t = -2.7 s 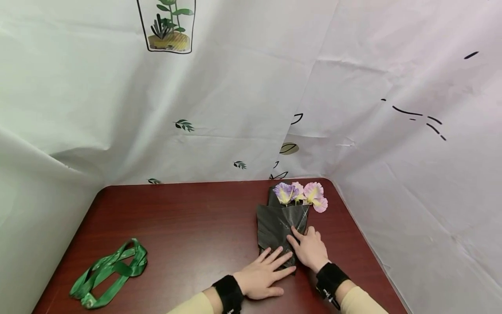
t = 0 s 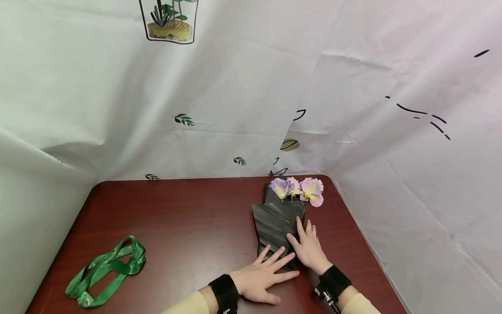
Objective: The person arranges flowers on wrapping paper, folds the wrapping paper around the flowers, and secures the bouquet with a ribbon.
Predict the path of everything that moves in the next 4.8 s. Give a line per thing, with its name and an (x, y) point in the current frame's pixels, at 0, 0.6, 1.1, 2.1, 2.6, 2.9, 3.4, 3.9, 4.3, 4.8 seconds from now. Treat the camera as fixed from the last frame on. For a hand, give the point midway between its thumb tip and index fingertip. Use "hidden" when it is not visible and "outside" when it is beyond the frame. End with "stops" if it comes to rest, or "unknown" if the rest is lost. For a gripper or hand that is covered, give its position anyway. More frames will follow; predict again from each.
flower bouquet in black wrapping paper: (282, 222) (283, 222) (300, 219) (329, 222) stops
green patterned ribbon: (107, 269) (107, 269) (107, 269) (107, 269) (107, 269) (107, 269) (117, 269) (193, 244) (211, 223) (218, 215)
left hand: (292, 291) (273, 269) (261, 255) (254, 254) (226, 238) (146, 236) (109, 265) (196, 233) (208, 223) (191, 224)
right hand: (295, 228) (285, 257) (303, 258) (345, 234) (342, 226) (323, 216) (267, 225) (222, 223) (221, 222) (247, 211)

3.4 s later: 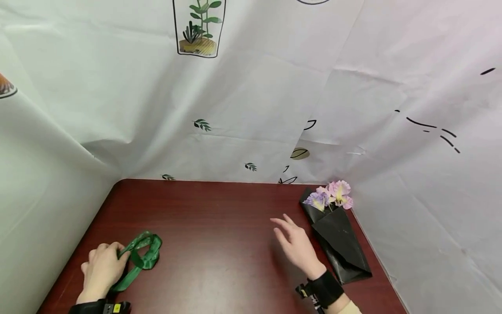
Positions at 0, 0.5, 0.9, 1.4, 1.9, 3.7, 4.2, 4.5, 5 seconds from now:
green patterned ribbon: (134, 258) (206, 236) (224, 218) (232, 210) (231, 214) (206, 242) (208, 242) (209, 248) (211, 256)
left hand: (126, 255) (207, 229) (219, 220) (204, 220) (198, 238) (139, 245) (148, 246) (144, 260) (151, 256)
right hand: (274, 227) (232, 222) (231, 221) (256, 212) (271, 209) (290, 240) (291, 245) (298, 253) (299, 251)

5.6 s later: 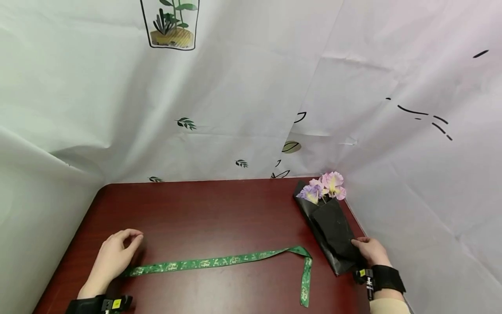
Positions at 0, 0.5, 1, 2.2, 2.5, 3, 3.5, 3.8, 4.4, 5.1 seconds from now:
flower bouquet in black wrapping paper: (332, 224) (327, 224) (326, 226) (329, 203) (322, 195) (277, 195) (271, 198) (271, 199) (272, 196) (242, 215)
left hand: (140, 237) (140, 237) (144, 239) (159, 239) (180, 231) (257, 232) (241, 207) (238, 208) (246, 226) (225, 211)
right hand: (360, 244) (349, 250) (342, 249) (335, 231) (321, 219) (272, 216) (260, 223) (264, 223) (267, 222) (245, 241)

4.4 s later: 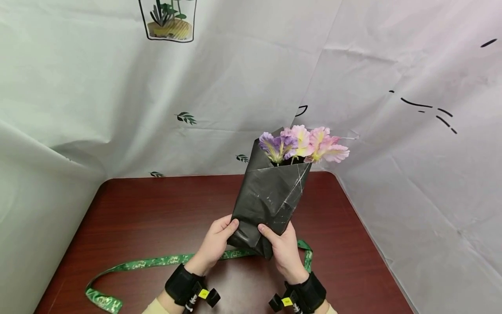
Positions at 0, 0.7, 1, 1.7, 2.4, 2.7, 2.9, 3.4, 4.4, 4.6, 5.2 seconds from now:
flower bouquet in black wrapping paper: (269, 192) (240, 212) (238, 208) (238, 231) (234, 232) (232, 229) stops
left hand: (245, 223) (223, 209) (219, 210) (217, 210) (212, 221) (209, 219) (209, 219) (211, 222) (210, 229) (213, 231) (212, 235)
right hand: (265, 218) (244, 238) (247, 236) (249, 232) (245, 232) (243, 229) (243, 230) (249, 224) (260, 224) (256, 226) (243, 236)

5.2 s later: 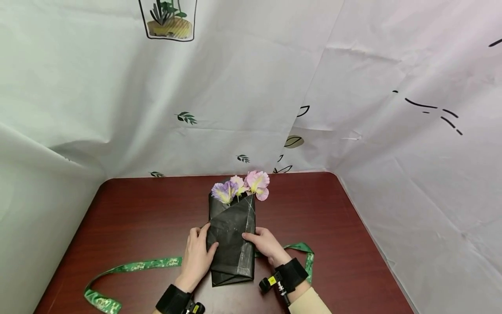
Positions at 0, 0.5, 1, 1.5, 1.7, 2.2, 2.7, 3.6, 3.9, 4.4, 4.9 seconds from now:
left hand: (212, 236) (217, 236) (211, 229) (219, 232) (224, 235) (222, 236) (226, 248) (216, 269) (211, 268) (214, 263) (217, 260)
right hand: (243, 237) (245, 233) (245, 229) (246, 229) (247, 228) (247, 229) (248, 231) (251, 242) (253, 242) (256, 235) (266, 243)

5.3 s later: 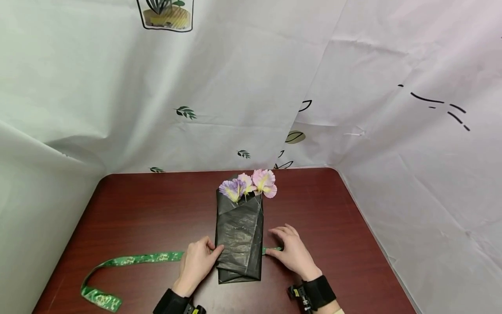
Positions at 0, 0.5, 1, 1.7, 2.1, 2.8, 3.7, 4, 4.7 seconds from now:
left hand: (219, 253) (221, 257) (221, 252) (228, 254) (228, 248) (216, 243) (219, 236) (223, 240) (221, 253)
right hand: (268, 245) (259, 252) (260, 253) (260, 252) (267, 247) (260, 239) (247, 237) (247, 237) (245, 242)

